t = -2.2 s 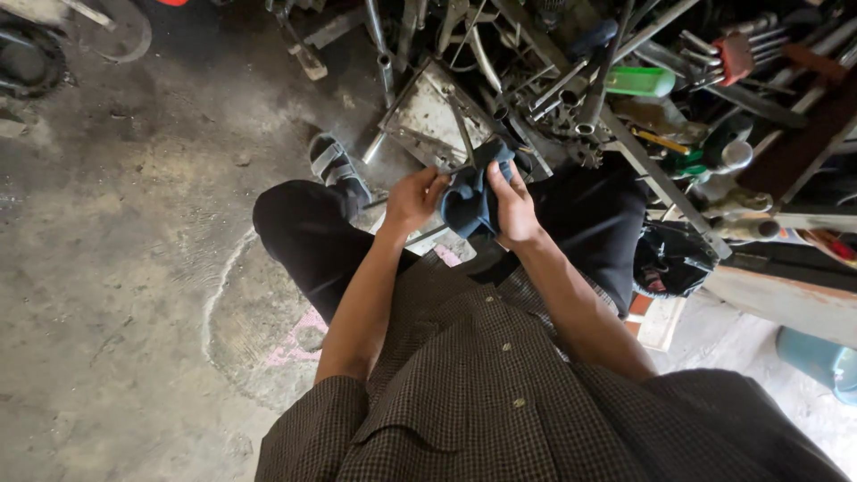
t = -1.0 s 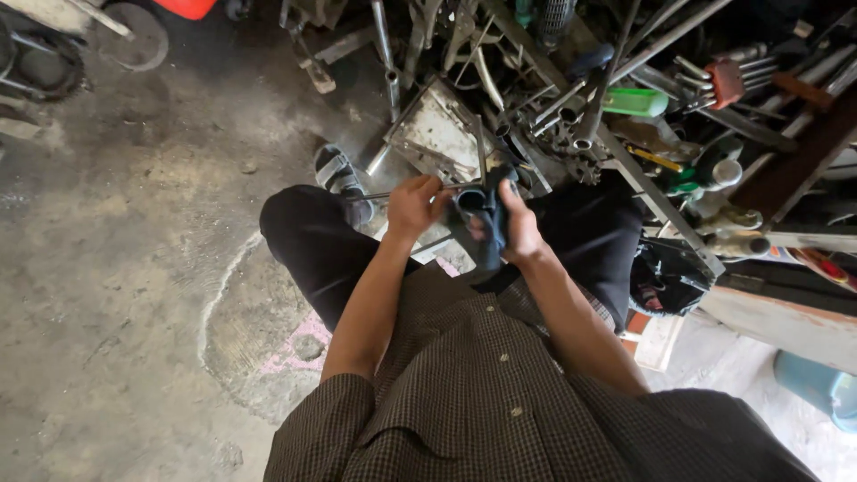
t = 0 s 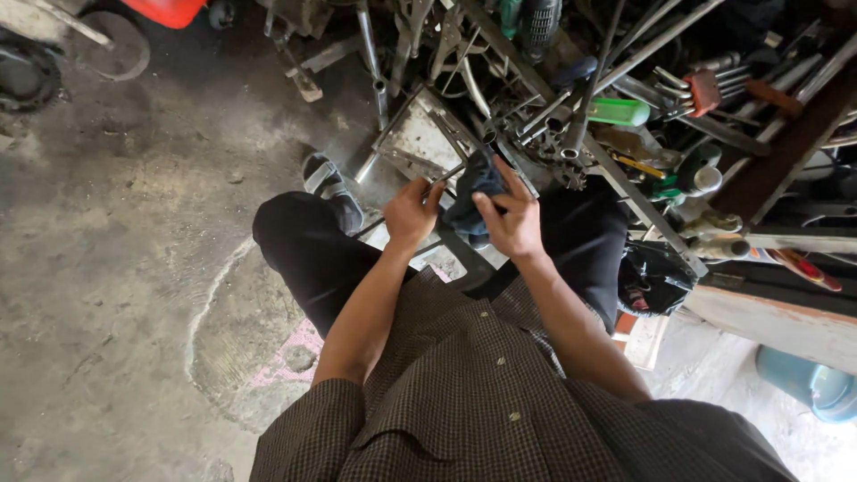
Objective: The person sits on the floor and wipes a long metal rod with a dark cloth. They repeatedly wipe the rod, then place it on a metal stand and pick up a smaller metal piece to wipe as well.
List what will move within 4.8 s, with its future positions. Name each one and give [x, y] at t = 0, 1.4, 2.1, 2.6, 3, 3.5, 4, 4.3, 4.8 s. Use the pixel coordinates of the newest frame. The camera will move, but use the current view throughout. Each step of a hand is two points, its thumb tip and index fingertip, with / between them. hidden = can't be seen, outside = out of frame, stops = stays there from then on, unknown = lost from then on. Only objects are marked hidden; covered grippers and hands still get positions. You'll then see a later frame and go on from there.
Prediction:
dark blue cloth: [471, 195] [471, 216] [468, 232] [461, 232] [430, 243] [437, 236] [479, 249] [467, 188] [425, 159]
metal T-handle socket wrench rod: [447, 175] [448, 180] [453, 166] [454, 165] [428, 175] [420, 180] [396, 178] [406, 180] [423, 178]
left hand: [442, 184]/[428, 195] [443, 187]/[432, 191] [443, 176]/[430, 185] [442, 174]/[433, 180] [423, 190]/[426, 183] [434, 198]/[436, 202] [399, 188]/[405, 188] [416, 201]/[416, 189] [416, 212]/[412, 203]
right hand: [477, 199]/[482, 198] [480, 173]/[466, 182] [494, 181]/[476, 194] [488, 192]/[461, 204] [451, 219]/[448, 229] [445, 224]/[454, 229] [496, 239]/[495, 233] [492, 182]/[493, 167] [422, 174]/[426, 152]

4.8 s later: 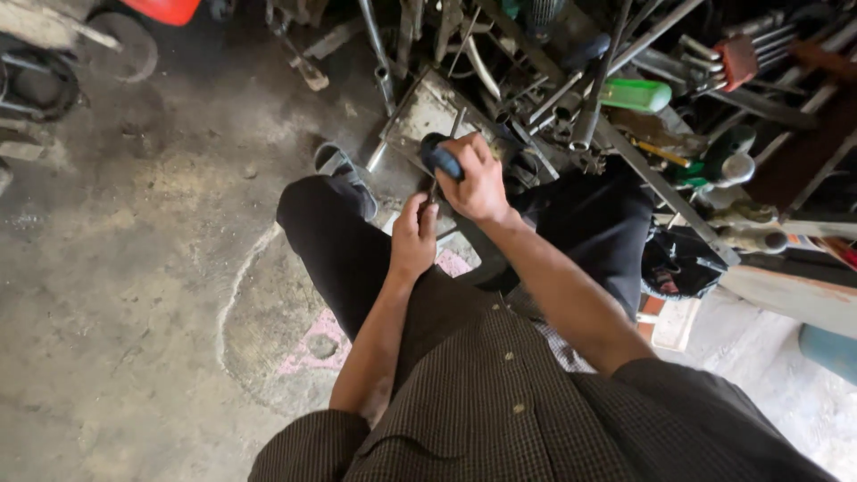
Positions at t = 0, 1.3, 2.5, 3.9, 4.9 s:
dark blue cloth: [441, 155] [448, 128] [462, 129] [435, 161] [468, 182]
metal T-handle socket wrench rod: [439, 174] [440, 186] [433, 198] [427, 189] [455, 174]
left hand: [434, 208]/[429, 199] [433, 214]/[431, 207] [424, 246]/[427, 239] [429, 199]/[425, 191] [443, 207]/[431, 182]
right hand: [438, 171]/[442, 148] [498, 89]/[468, 99] [504, 91]/[473, 105] [438, 157]/[443, 137] [477, 157]/[474, 148]

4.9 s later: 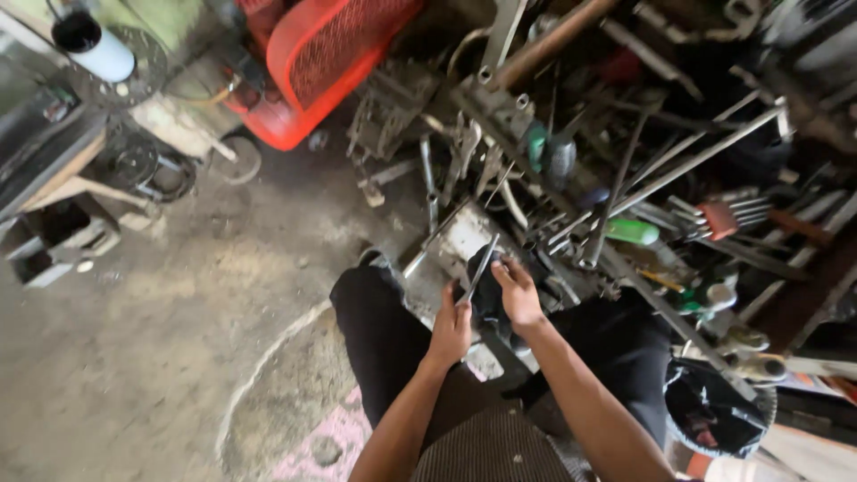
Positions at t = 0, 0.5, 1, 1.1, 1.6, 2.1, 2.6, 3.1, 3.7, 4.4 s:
dark blue cloth: [486, 284] [510, 296] [528, 290] [519, 284] [547, 277] [478, 279] [505, 296] [512, 283] [513, 242] [520, 243]
metal T-handle socket wrench rod: [477, 274] [490, 271] [502, 298] [486, 277] [491, 297] [485, 310] [495, 284] [488, 287] [486, 276] [489, 278]
left hand: [463, 301]/[454, 279] [471, 296]/[467, 290] [497, 291]/[500, 298] [503, 292]/[504, 300] [505, 303]/[506, 309] [484, 299]/[490, 309] [485, 305]/[482, 307] [483, 305]/[481, 306] [475, 296]/[473, 298] [475, 295]/[471, 297]
right hand: [496, 263]/[494, 257] [515, 280]/[522, 268] [516, 288]/[527, 268] [507, 289]/[514, 268] [506, 301]/[504, 282] [475, 282]/[473, 270] [512, 265]/[499, 269] [526, 246]/[511, 253] [503, 253]/[516, 226] [504, 253]/[524, 224]

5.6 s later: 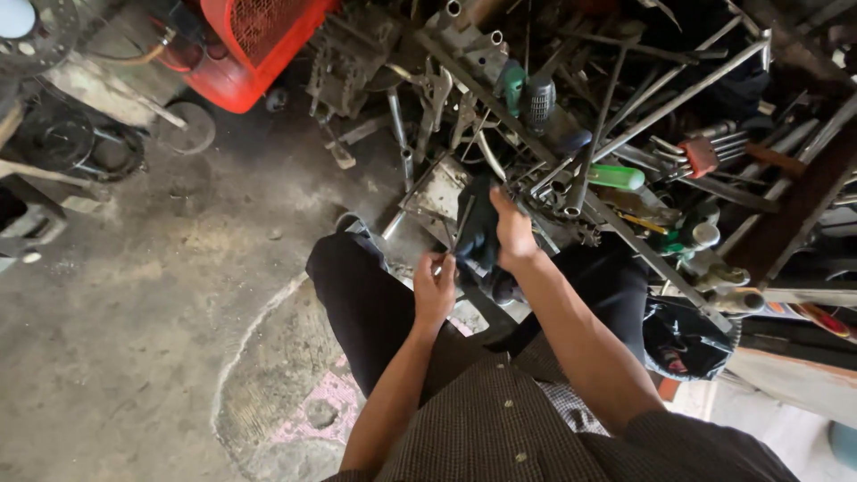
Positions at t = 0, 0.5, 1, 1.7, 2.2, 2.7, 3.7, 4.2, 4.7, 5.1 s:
dark blue cloth: [477, 221] [482, 211] [492, 229] [497, 221] [509, 223] [463, 215] [478, 201] [481, 201] [488, 202] [477, 221]
right hand: [494, 193]/[479, 199] [471, 212]/[477, 201] [493, 200]/[492, 200] [494, 210]/[493, 202] [498, 216]/[503, 206] [462, 205]/[466, 192] [463, 205]/[470, 191] [466, 210]/[476, 194] [471, 207]/[481, 192] [481, 206]/[486, 196]

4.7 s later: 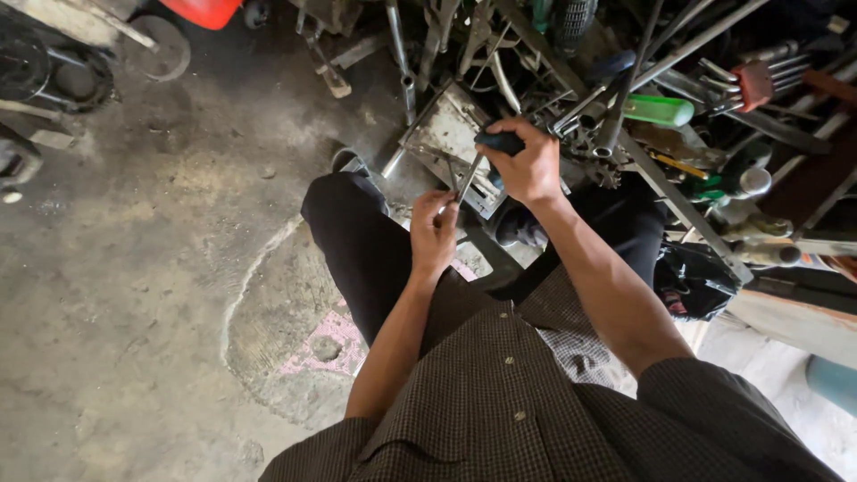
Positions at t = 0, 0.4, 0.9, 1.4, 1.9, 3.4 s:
dark blue cloth: [499, 142] [487, 164] [482, 167] [473, 192] [470, 216] [518, 186]
metal T-handle socket wrench rod: [467, 179] [457, 167] [461, 178] [455, 182] [448, 191] [477, 183]
left hand: [453, 206]/[451, 197] [446, 202]/[444, 194] [448, 201]/[448, 194] [445, 194]/[451, 185] [444, 167]/[462, 159] [466, 198]/[460, 179]
right hand: [480, 149]/[492, 130] [492, 147]/[498, 135] [475, 159]/[479, 151] [465, 185]/[467, 172] [461, 210]/[460, 196] [508, 182]/[516, 171]

